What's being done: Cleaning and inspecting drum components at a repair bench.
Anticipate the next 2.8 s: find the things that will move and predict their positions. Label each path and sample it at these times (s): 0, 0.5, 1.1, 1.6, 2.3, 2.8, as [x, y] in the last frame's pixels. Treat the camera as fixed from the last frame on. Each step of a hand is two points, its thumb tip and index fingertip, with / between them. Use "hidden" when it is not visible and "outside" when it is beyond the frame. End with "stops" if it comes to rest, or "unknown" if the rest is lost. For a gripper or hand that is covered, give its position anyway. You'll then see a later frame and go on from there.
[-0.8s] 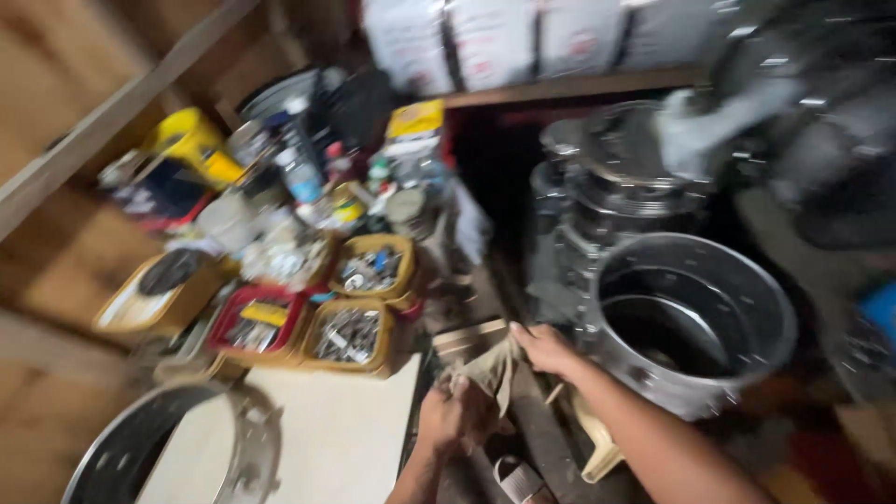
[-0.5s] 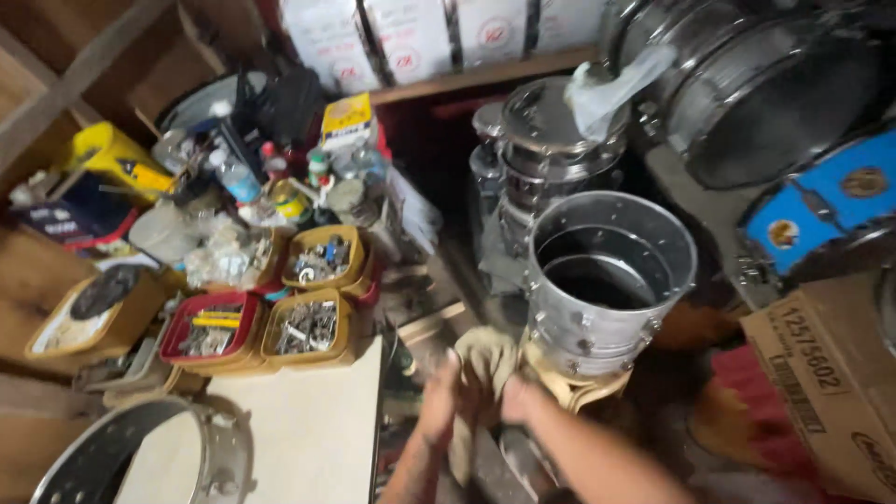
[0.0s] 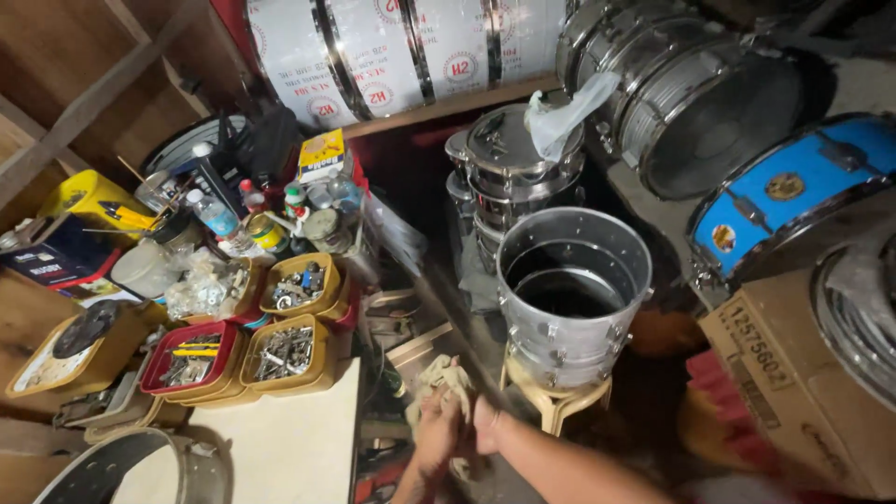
beige cloth rag: [442, 386] [480, 348] [442, 366] [508, 430] [493, 436] [620, 444]
left hand: [456, 392]/[454, 381] [494, 353]/[487, 351] [430, 367]/[440, 376] [439, 402]/[428, 395] [469, 378]/[499, 379] [638, 415]/[628, 413]
right hand: [460, 356]/[443, 399] [467, 360]/[468, 387] [483, 386]/[475, 387] [486, 371]/[475, 396] [573, 392]/[522, 359] [653, 389]/[636, 371]

